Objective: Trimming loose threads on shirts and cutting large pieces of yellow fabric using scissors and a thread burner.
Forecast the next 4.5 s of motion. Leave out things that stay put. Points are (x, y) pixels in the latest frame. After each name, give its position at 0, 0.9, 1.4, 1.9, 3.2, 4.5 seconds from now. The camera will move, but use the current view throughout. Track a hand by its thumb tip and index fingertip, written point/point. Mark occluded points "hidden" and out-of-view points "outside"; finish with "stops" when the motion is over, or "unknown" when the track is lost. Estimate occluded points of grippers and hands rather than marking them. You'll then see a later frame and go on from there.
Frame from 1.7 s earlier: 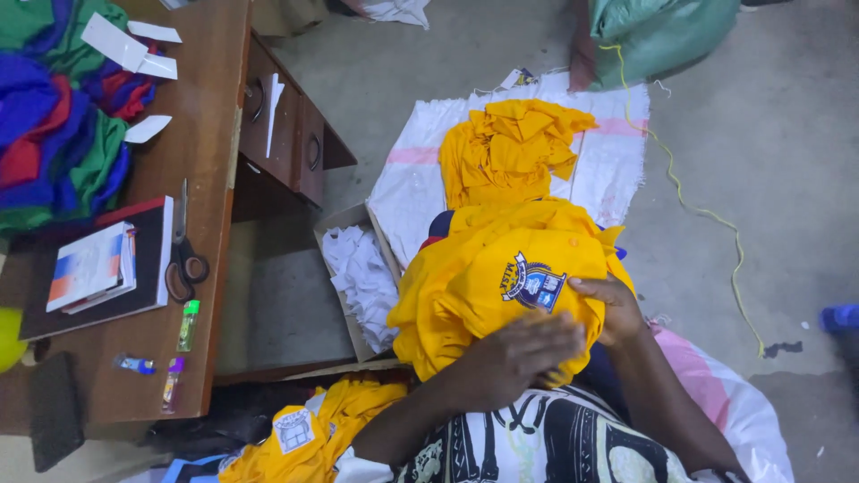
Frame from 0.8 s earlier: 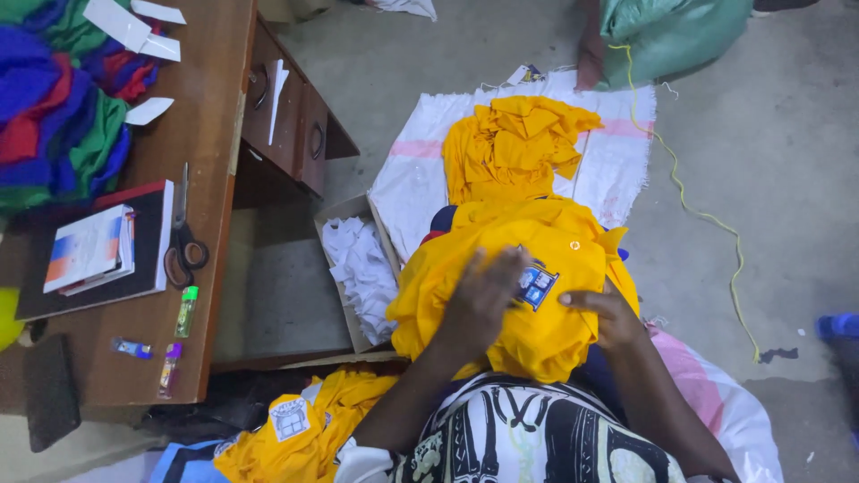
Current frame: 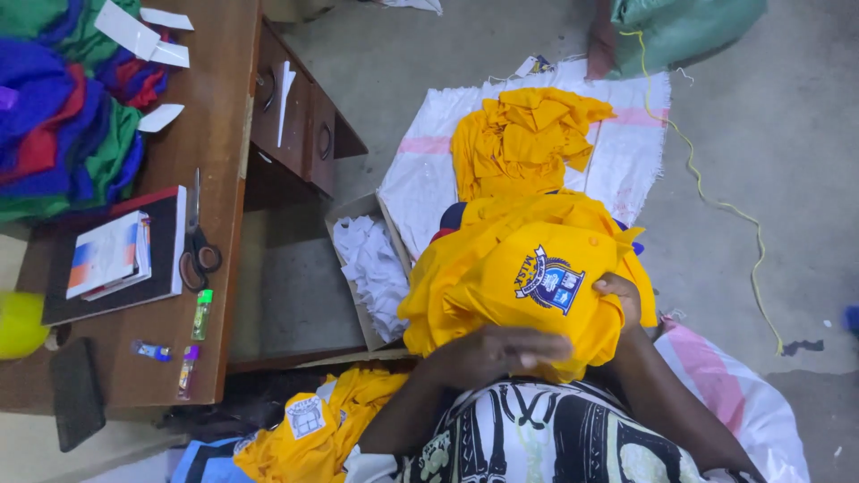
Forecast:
purple thread snips: (526, 360) (515, 311) (513, 308) (514, 303) (543, 356) (503, 243)
left hand: (528, 353)/(553, 332) (524, 321)/(518, 281) (518, 315)/(514, 283) (522, 312)/(523, 283) (536, 383)/(559, 352) (514, 233)/(526, 238)
right hand: (577, 302)/(563, 272) (583, 308)/(567, 276) (586, 312)/(569, 277) (588, 317)/(569, 281) (560, 317)/(545, 292) (538, 229)/(545, 229)

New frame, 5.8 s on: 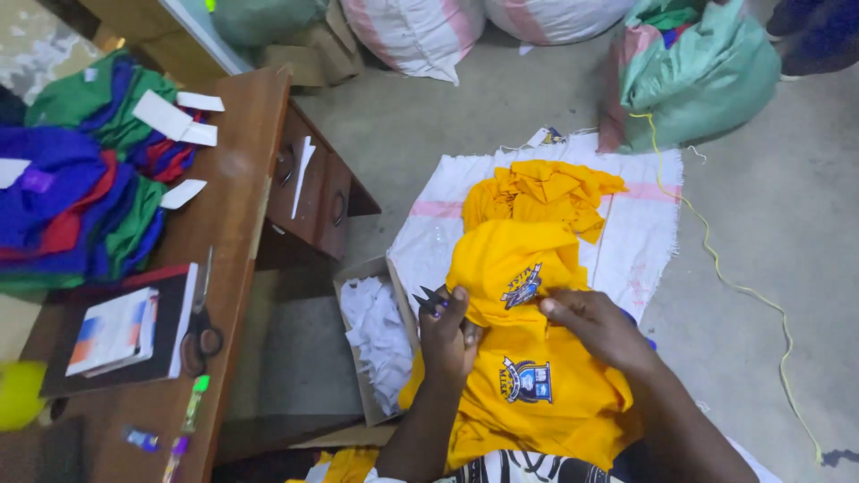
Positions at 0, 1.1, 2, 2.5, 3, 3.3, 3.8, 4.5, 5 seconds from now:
yellow shirt with crest: (517, 275) (525, 361) (538, 347) (549, 352) (544, 351) (545, 349) stops
purple thread snips: (438, 307) hidden (504, 356) (528, 357) (524, 358) (518, 354) (534, 353) hidden hidden
left hand: (457, 288)/(464, 303) (467, 443)/(464, 436) (509, 367)/(509, 321) (532, 364)/(535, 338) (528, 359)/(531, 338) (527, 360)/(522, 333) (540, 371)/(544, 346) (538, 367)/(551, 354) (541, 367)/(556, 353)
right hand: (554, 298)/(545, 311) (574, 348)/(570, 346) (545, 330)/(544, 324) (566, 343)/(561, 350) (567, 347)/(564, 352) (570, 357)/(571, 355) (572, 356)/(573, 356) (575, 357)/(578, 362) (578, 357)/(579, 365)

